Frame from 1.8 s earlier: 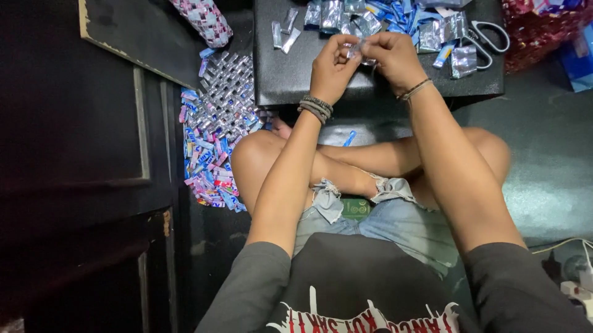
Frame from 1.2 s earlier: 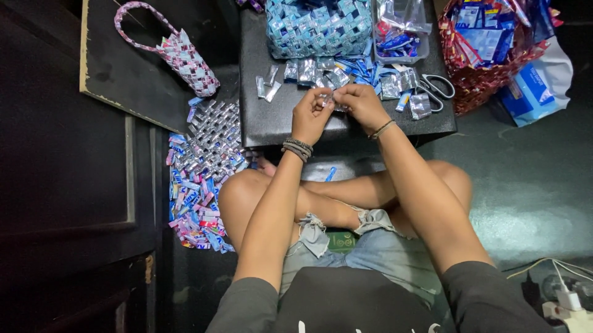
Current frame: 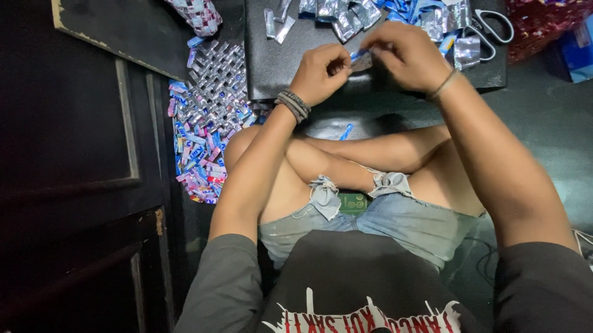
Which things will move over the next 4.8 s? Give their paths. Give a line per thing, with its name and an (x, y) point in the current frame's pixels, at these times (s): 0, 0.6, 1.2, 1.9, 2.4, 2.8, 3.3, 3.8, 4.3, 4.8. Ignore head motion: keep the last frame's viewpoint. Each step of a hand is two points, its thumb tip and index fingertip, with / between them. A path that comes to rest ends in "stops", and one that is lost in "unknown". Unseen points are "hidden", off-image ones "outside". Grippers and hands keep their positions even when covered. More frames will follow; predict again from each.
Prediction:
small silver and blue foil wrapper: (359, 59) (361, 65) (362, 70) (369, 80) (375, 60) (372, 53) (370, 60) (372, 63) (375, 49) (371, 57)
left hand: (348, 67)/(347, 70) (353, 74)/(351, 75) (353, 75)/(352, 77) (361, 83)/(356, 82) (366, 67)/(367, 62) (369, 58)/(367, 49) (356, 63)/(358, 65) (347, 68)/(354, 63) (361, 46)/(367, 42) (366, 57)/(367, 52)
right hand: (379, 51)/(363, 47) (370, 66)/(368, 59) (380, 69)/(369, 71) (377, 73)/(380, 78) (389, 47)/(382, 52) (388, 48)/(383, 50) (387, 54)/(386, 58) (379, 56)/(392, 58) (388, 43)/(389, 45) (379, 52)/(378, 52)

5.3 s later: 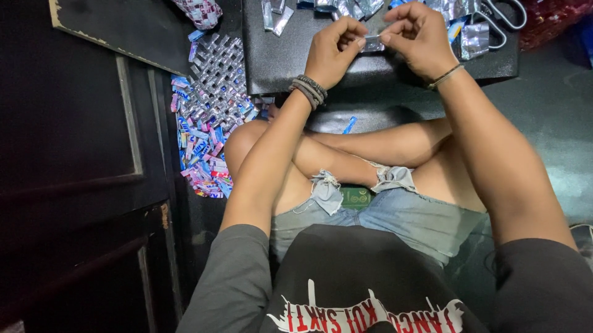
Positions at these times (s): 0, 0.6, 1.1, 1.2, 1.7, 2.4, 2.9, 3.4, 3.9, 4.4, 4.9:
small silver and blue foil wrapper: (372, 43) (361, 36) (362, 39) (364, 38) (366, 38) (364, 41) (370, 40) (374, 33) (368, 39) (366, 32) (365, 28)
left hand: (363, 40)/(365, 34) (355, 34)/(361, 17) (359, 32)/(354, 43) (358, 31)/(354, 43) (362, 33)/(360, 42) (359, 34)/(352, 46) (362, 37)/(357, 47) (372, 32)/(368, 44) (362, 35)/(362, 38) (358, 32)/(352, 37) (352, 28)/(350, 27)
right hand: (381, 37)/(387, 20) (364, 28)/(368, 39) (367, 25)/(370, 34) (373, 25)/(374, 35) (375, 22)/(378, 41) (372, 26)/(377, 37) (380, 19)/(384, 32) (378, 22)/(384, 31) (374, 35)/(371, 32) (371, 28)/(373, 23) (370, 29)/(366, 18)

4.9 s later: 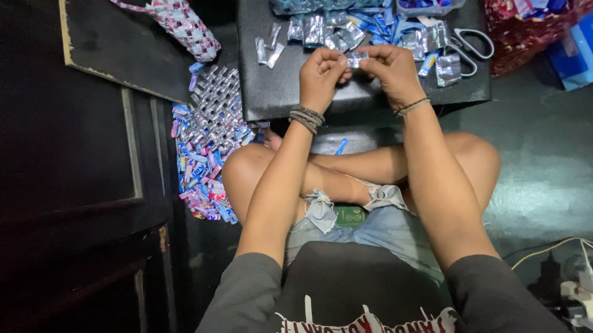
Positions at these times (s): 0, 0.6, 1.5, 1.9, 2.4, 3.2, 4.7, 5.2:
left hand: (344, 60)/(342, 60) (351, 64)/(352, 60) (345, 63)/(353, 58) (356, 59)/(360, 67) (354, 58)/(358, 65) (352, 50)/(361, 67) (351, 57)/(356, 66) (350, 61)/(356, 66)
right hand: (360, 61)/(356, 52) (369, 60)/(365, 48) (373, 62)/(365, 61) (370, 60)/(362, 60) (360, 54)/(361, 59) (365, 51)/(364, 56) (357, 51)/(360, 65) (360, 50)/(362, 64)

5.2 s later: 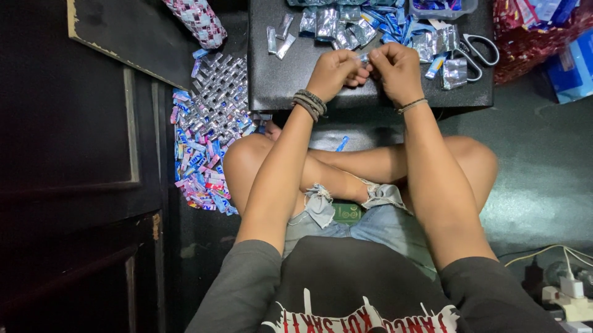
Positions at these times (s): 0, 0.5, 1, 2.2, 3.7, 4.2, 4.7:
right hand: (371, 50)/(371, 64) (375, 48)/(370, 61) (373, 52)/(373, 60) (373, 52)/(372, 65) (372, 50)/(374, 68) (382, 43)/(379, 72) (377, 54)/(377, 46)

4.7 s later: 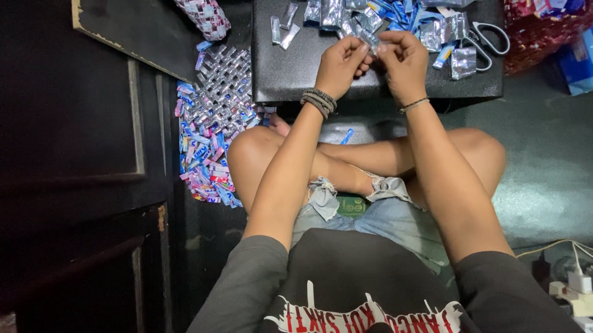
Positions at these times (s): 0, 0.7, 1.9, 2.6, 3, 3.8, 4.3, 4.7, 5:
small silver and blue foil wrapper: (372, 44) (368, 45) (364, 47) (356, 51) (364, 48) stops
left hand: (366, 48)/(368, 54) (364, 49)/(363, 56) (357, 52)/(360, 42) (348, 52)/(350, 43) (359, 56)/(356, 46) (354, 56)/(358, 55) stops
right hand: (380, 45)/(380, 38) (375, 49)/(376, 47) (363, 49)/(364, 52) (361, 57)/(357, 53) (365, 53)/(367, 52) (360, 62)/(365, 57) (360, 62)/(365, 53) (365, 59)/(365, 45) (362, 58)/(367, 58)

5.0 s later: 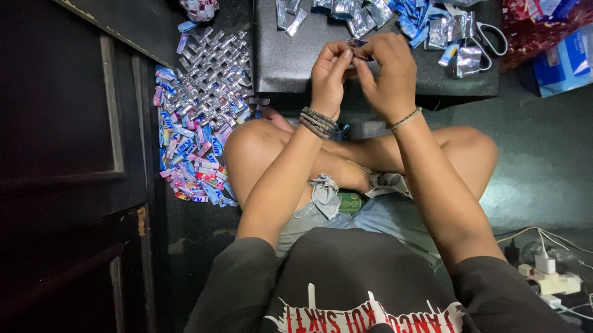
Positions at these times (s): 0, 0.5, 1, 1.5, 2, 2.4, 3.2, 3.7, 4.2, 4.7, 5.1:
small silver and blue foil wrapper: (357, 48) (367, 49) (368, 49) (375, 57) (385, 60) (387, 46) (385, 55) (384, 55) (382, 59) (376, 63) (380, 60)
left hand: (349, 53)/(349, 51) (359, 54)/(362, 38) (361, 57)/(367, 43) (370, 61)/(374, 51) (383, 70)/(380, 64) (373, 54)/(371, 58) (373, 61)/(376, 63) (371, 61)/(374, 65) (373, 63)/(377, 65) (360, 67)/(362, 67) (365, 67)/(363, 63)
right hand: (358, 56)/(363, 57) (372, 56)/(368, 52) (373, 55)/(365, 51) (380, 56)/(374, 59) (388, 58)/(385, 57) (399, 45)/(393, 26) (397, 54)/(394, 44) (399, 50)/(400, 47) (394, 63)/(390, 60) (396, 63)/(386, 69) (391, 69)/(396, 60)

